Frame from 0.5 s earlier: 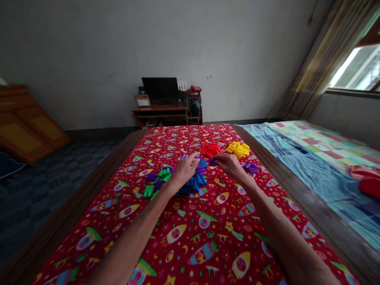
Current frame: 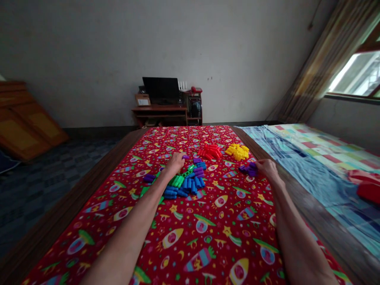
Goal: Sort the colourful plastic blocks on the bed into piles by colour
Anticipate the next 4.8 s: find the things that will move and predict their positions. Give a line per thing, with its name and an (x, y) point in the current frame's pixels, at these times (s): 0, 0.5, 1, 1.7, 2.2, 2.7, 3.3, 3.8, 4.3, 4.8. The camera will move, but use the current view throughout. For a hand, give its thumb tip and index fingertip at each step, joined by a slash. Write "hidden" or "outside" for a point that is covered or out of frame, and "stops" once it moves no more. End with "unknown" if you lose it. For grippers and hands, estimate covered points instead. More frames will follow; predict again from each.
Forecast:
purple plastic block: (185, 157) (205, 161) hidden hidden hidden hidden hidden hidden hidden hidden
purple plastic block: (197, 161) (197, 161) (198, 162) (229, 153) (244, 164) (245, 164) hidden hidden hidden hidden
purple plastic block: (199, 170) (199, 170) (199, 170) (199, 170) (199, 170) (203, 166) (245, 164) hidden hidden hidden
left hand: (184, 160)/(187, 157) (207, 166)/(207, 164) (198, 163)/(199, 159) (209, 160)/(209, 161) (190, 165)/(191, 164) (203, 167)/(202, 162) (162, 172)/(164, 170) (166, 174)/(168, 169) (169, 162)/(171, 164) (174, 167)/(174, 168)
right hand: (257, 163)/(255, 164) (212, 162)/(208, 158) unknown

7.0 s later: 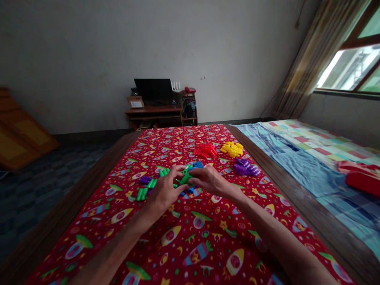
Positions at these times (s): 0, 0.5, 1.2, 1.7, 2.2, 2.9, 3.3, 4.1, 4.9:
green plastic block: (185, 178) (247, 158) (247, 162) (247, 162) (247, 162) (255, 151) (209, 158) (176, 205) (176, 205)
purple plastic block: (145, 180) (144, 180) (185, 177) (241, 153) hidden hidden hidden hidden hidden
purple plastic block: (153, 190) (153, 190) (154, 190) (155, 190) (158, 175) (234, 164) hidden hidden hidden
purple plastic block: hidden hidden hidden hidden hidden hidden hidden (159, 172) (241, 158)
left hand: (189, 184)/(185, 168) (148, 180)/(149, 179) (185, 179)/(184, 171) (156, 193)/(157, 186) (157, 178)/(158, 175) (236, 167)/(237, 165) (196, 164)/(199, 164) (159, 174)/(158, 172) (168, 193)/(162, 195)
right hand: (188, 182)/(186, 183) (249, 159)/(247, 157) (188, 180)/(187, 183) (245, 153)/(244, 157) (251, 154)/(254, 158) (255, 150)/(253, 152) (210, 160)/(207, 156) (189, 185)/(186, 188) (241, 155)/(243, 159)

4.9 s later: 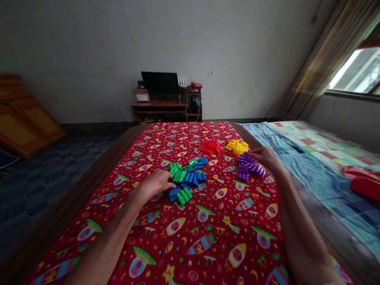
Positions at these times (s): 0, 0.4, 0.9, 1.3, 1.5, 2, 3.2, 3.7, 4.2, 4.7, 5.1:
purple plastic block: hidden (176, 176) (200, 167) (251, 158) (251, 160) hidden hidden hidden hidden hidden hidden
green plastic block: hidden hidden hidden hidden hidden hidden (180, 166) (203, 155) (214, 167) stops
green plastic block: hidden hidden hidden hidden hidden hidden (173, 170) (183, 166) (182, 164) (189, 164) (216, 160)
left hand: (173, 186)/(168, 188) (177, 176)/(173, 174) (198, 174)/(196, 168) (196, 172)/(197, 172) (187, 171)/(189, 171) (165, 165)/(166, 162) (172, 169)/(170, 165) (183, 163)/(181, 159) (183, 168)/(186, 159) (190, 161)/(189, 156) (166, 174)/(167, 172)
right hand: (247, 153)/(249, 157) (255, 157)/(258, 162) (204, 170)/(200, 170) (253, 157)/(249, 157) (257, 157)/(252, 156) (204, 167)/(203, 158) (185, 171)/(179, 170) (201, 158)/(199, 161) (214, 162)/(214, 163) (190, 166)/(187, 165) (215, 160)/(215, 165)

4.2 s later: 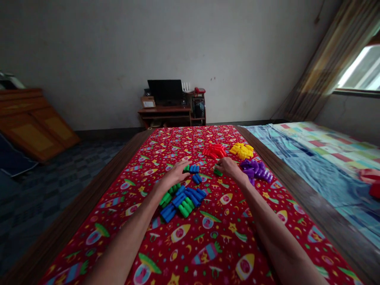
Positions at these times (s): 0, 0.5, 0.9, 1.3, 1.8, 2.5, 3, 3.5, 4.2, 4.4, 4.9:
green plastic block: (186, 169) (193, 169) (220, 164) hidden hidden hidden hidden hidden hidden hidden hidden
green plastic block: hidden hidden (169, 174) (194, 165) (212, 167) hidden hidden hidden hidden hidden hidden
green plastic block: hidden hidden hidden hidden hidden (171, 175) (211, 167) hidden hidden hidden hidden
green plastic block: hidden (175, 187) (175, 187) (175, 187) (175, 187) (175, 187) (175, 187) (180, 183) (216, 164) (218, 167) hidden
left hand: (187, 173)/(190, 163) (194, 166)/(193, 160) (171, 179)/(171, 177) (197, 166)/(195, 160) (168, 181)/(167, 180) (176, 169)/(174, 167) (175, 179)/(175, 175) (177, 186)/(178, 182) (181, 170)/(181, 170) (183, 173)/(184, 172) (182, 173)/(184, 172)
right hand: (218, 166)/(218, 167) (194, 171)/(191, 169) (219, 165)/(219, 169) (195, 168)/(192, 167) (215, 164)/(213, 163) (203, 165)/(204, 172) (215, 166)/(209, 165) (205, 172)/(201, 174) (218, 164)/(220, 168) (223, 156)/(225, 160) (247, 159)/(245, 160)

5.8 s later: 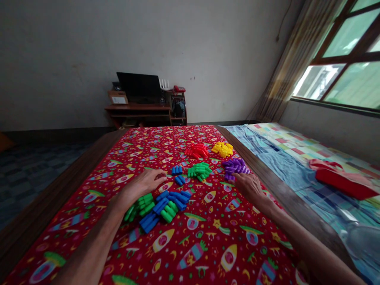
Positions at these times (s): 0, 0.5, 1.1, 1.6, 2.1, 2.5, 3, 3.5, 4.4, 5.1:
green plastic block: hidden hidden hidden (145, 201) (145, 201) (150, 195) (159, 183) (205, 180) (207, 182) hidden
green plastic block: hidden hidden hidden hidden hidden (141, 204) (152, 199) (152, 196) (211, 161) hidden
green plastic block: hidden hidden hidden hidden hidden hidden hidden hidden (135, 210) (168, 187)
left hand: (166, 178)/(168, 178) (167, 179)/(169, 179) (167, 180)/(168, 179) (166, 179)/(167, 178) (152, 205)/(150, 185) (154, 209)/(156, 191) (161, 188)/(160, 186) (155, 197)/(157, 191) (143, 195)/(145, 188) (164, 193)/(164, 185)
right hand: (232, 180)/(233, 180) (230, 184)/(233, 184) (240, 171)/(240, 172) (243, 166)/(242, 165) (200, 205)/(193, 193) (173, 215)/(165, 199) (168, 198)/(164, 186) (206, 180)/(208, 181) (211, 164)/(210, 162) (179, 187)/(175, 182)

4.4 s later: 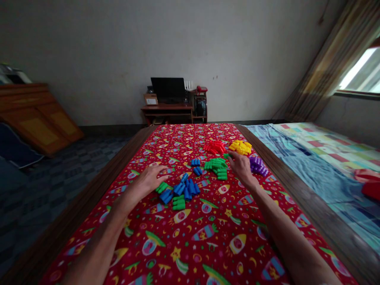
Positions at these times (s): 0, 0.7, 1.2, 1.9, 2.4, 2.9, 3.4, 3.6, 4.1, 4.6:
green plastic block: (179, 203) (179, 203) (180, 203) (191, 190) (224, 162) hidden hidden hidden hidden hidden
green plastic block: (161, 188) (187, 175) (211, 172) hidden hidden hidden hidden hidden hidden hidden
blue plastic block: hidden hidden hidden hidden hidden hidden (186, 182) (188, 179) (239, 185) (240, 186)
bunch of blue plastic blocks: (184, 188) (184, 188) (184, 188) (187, 188) (188, 188) (182, 190) (182, 198) stops
left hand: (167, 177)/(169, 172) (184, 177)/(184, 171) (175, 205)/(175, 200) (185, 187)/(186, 188) (186, 193)/(183, 172) (166, 170)/(172, 166) (170, 173)/(177, 174) stops
right hand: (227, 158)/(226, 157) (197, 174)/(193, 170) (213, 171)/(211, 171) (191, 187)/(188, 186) (223, 160)/(223, 159) (184, 167)/(184, 165) (185, 186)/(181, 180) (189, 183)/(184, 177) (243, 181)/(240, 180) (208, 194)/(201, 195)

